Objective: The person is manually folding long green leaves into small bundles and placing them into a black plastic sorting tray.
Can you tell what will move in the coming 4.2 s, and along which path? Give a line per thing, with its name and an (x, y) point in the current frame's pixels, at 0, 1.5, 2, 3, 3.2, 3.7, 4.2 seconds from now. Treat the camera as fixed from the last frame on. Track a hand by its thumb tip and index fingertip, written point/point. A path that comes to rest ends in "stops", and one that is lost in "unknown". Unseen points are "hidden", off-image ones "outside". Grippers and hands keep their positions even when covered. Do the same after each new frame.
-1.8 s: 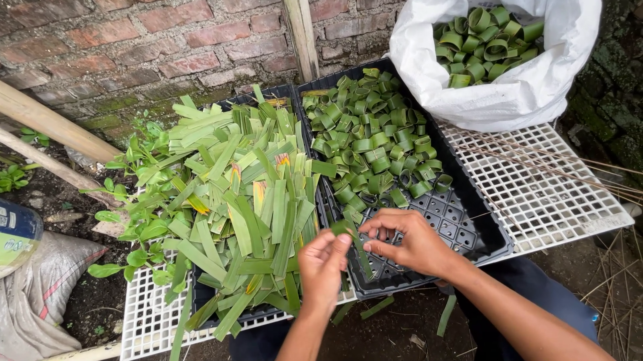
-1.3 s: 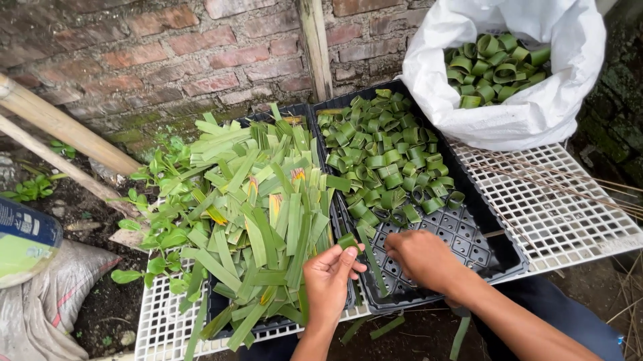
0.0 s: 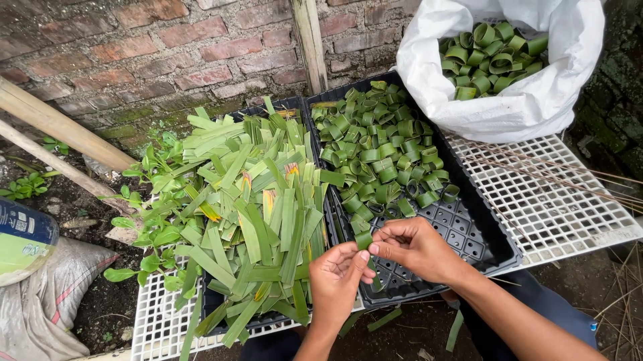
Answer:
short thin wooden stick: (492, 280) (473, 241) (471, 248) (472, 239) (471, 239) (486, 252) (477, 254)
left hand: (368, 255)/(369, 248) (364, 250)/(363, 241) (357, 251)/(365, 248) (359, 252)/(349, 230) (359, 253)/(351, 231) (359, 253)/(352, 233) (363, 254)/(363, 245)
right hand: (368, 250)/(370, 256) (378, 248)/(376, 249) (374, 253)/(379, 254) (370, 248)/(365, 242) (372, 246)/(366, 242) (369, 248)/(365, 243) (371, 249)/(370, 250)

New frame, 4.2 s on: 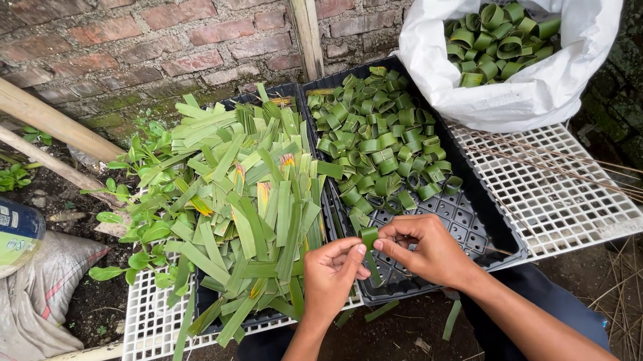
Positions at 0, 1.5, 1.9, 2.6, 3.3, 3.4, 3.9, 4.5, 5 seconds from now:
short thin wooden stick: (486, 251) (464, 223) (469, 220) (467, 220) (468, 226) (470, 227) (471, 234) (465, 219) (502, 222)
left hand: (364, 250)/(364, 240) (360, 250)/(366, 246) (364, 252)/(371, 258) (360, 251)/(367, 253) (368, 251)/(371, 253) (368, 251)/(372, 248) (370, 256)/(376, 253) (361, 247)/(366, 246) (357, 246)/(358, 238)
right hand: (373, 245)/(372, 245) (380, 246)/(378, 243) (379, 251)/(380, 252) (380, 247)/(381, 245) (382, 246)/(384, 246) (379, 246)/(386, 246) (382, 250)/(379, 246) (381, 239)/(381, 240) (381, 233)/(390, 244)

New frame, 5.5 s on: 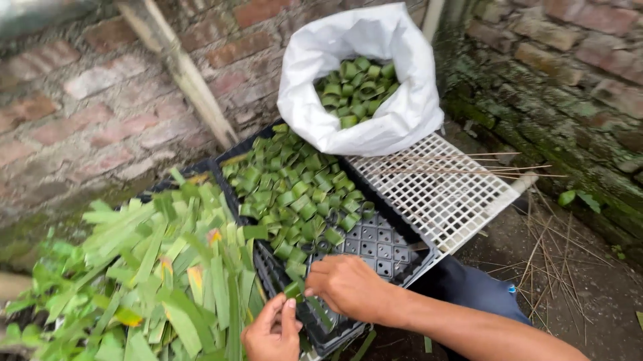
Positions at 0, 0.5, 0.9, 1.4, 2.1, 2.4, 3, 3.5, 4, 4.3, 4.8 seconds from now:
green leaf strip rolled into a ring: (293, 291) (297, 291) (297, 292) (292, 288) (289, 290) (295, 291) (288, 287) (289, 244) hidden hidden hidden
short thin wooden stick: (410, 247) (392, 230) (400, 252) (397, 251) (388, 259) (389, 273) (387, 256) (389, 243) (390, 233) (402, 255) (407, 257)
left hand: (292, 304)/(286, 294) (297, 303)/(298, 298) (298, 303)/(301, 297) (296, 299)/(298, 290) (292, 298)/(291, 287) (294, 300)/(299, 292) (289, 300)/(292, 293) (272, 297)/(271, 284) (156, 340)/(157, 329) (216, 315)/(215, 305) (289, 302)/(291, 296)
right hand: (302, 287)/(322, 298) (322, 272)/(318, 291) (311, 290)/(326, 297) (307, 291)/(307, 286) (303, 305)/(303, 302) (310, 294)/(310, 297) (302, 301)/(304, 288) (301, 247)/(300, 256) (328, 260)/(327, 261) (320, 285)/(311, 289) (322, 280)/(323, 287)

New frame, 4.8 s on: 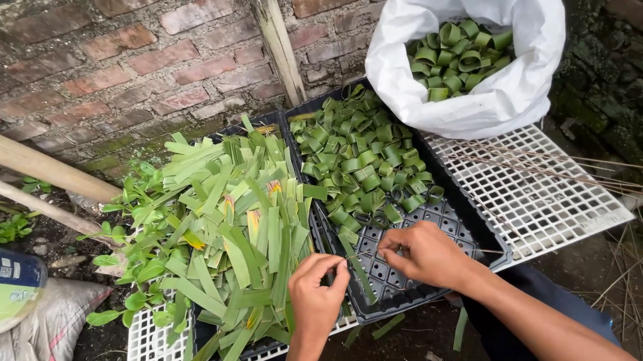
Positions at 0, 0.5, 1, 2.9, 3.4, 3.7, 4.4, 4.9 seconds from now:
pale green leaf strip: hidden hidden hidden hidden (248, 256) (244, 248) (250, 240) (314, 268)
long thin wooden stick: hidden hidden (585, 159) hidden (476, 251) (463, 223) (436, 217) (453, 214)
left hand: (343, 264)/(346, 259) (317, 257)/(320, 250) (334, 265)/(333, 253) (272, 250)/(271, 240) (236, 265)/(236, 265) (259, 256)/(249, 257) (255, 258)/(249, 257) (312, 267)/(312, 272)
right hand: (381, 252)/(380, 259) (417, 221)/(412, 221) (615, 182)/(604, 184) unknown

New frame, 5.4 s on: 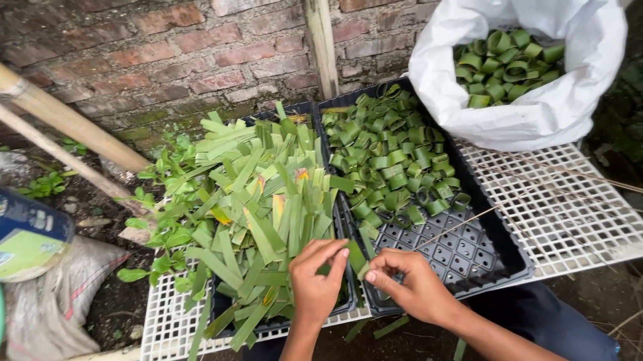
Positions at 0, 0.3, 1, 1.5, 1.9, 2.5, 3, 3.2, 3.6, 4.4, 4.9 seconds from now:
pale green leaf strip: (357, 259) (373, 263) (379, 250) (378, 250) (378, 248) (373, 248) (374, 250) (363, 247) (357, 247) (371, 252) (375, 258)
long thin wooden stick: (480, 214) (486, 212) (497, 206) (495, 208) (495, 207) (496, 208) (484, 211) (484, 212) (482, 209) (512, 271) (514, 283)
left hand: (346, 251)/(348, 241) (360, 258)/(371, 251) (367, 260)/(368, 252) (376, 262)/(377, 259) (376, 261)/(379, 258) (372, 258)/(376, 258) (380, 261)/(382, 252) (368, 256)/(369, 256) (361, 255)/(361, 257) (376, 260)/(368, 287) (376, 264)/(378, 257)
right hand: (365, 274)/(368, 280) (372, 273)/(374, 278) (385, 261)/(380, 265) (384, 261)/(378, 261) (384, 256)/(377, 259) (380, 262)/(377, 263) (379, 264)/(381, 264) (378, 267)/(378, 255) (381, 263)/(391, 271) (385, 263)/(386, 261) (385, 266)/(386, 264)

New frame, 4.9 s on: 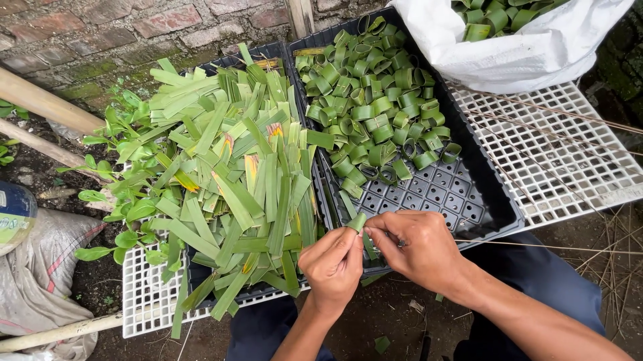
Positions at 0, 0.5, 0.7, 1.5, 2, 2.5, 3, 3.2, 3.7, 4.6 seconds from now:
long thin wooden stick: (507, 244) (511, 233) (506, 219) (499, 218) (495, 209) (493, 198) (487, 190) (488, 193) (489, 189) (487, 180)
left hand: (357, 230)/(359, 222) (359, 229)/(361, 221) (363, 230)/(363, 220) (364, 234)/(367, 228) (363, 236)/(367, 235) (356, 230)/(362, 227) (358, 233)/(363, 228) (362, 231)/(363, 234) (365, 230)/(364, 227) (365, 231)/(369, 227)
right hand: (368, 230)/(369, 228) (368, 228)/(369, 225) (369, 230)/(369, 224) (368, 232)/(370, 231) (366, 239)/(366, 237) (375, 231)/(375, 225) (377, 227)/(375, 224) (377, 227)/(375, 225) (374, 225)/(378, 225) (381, 224)/(376, 223)

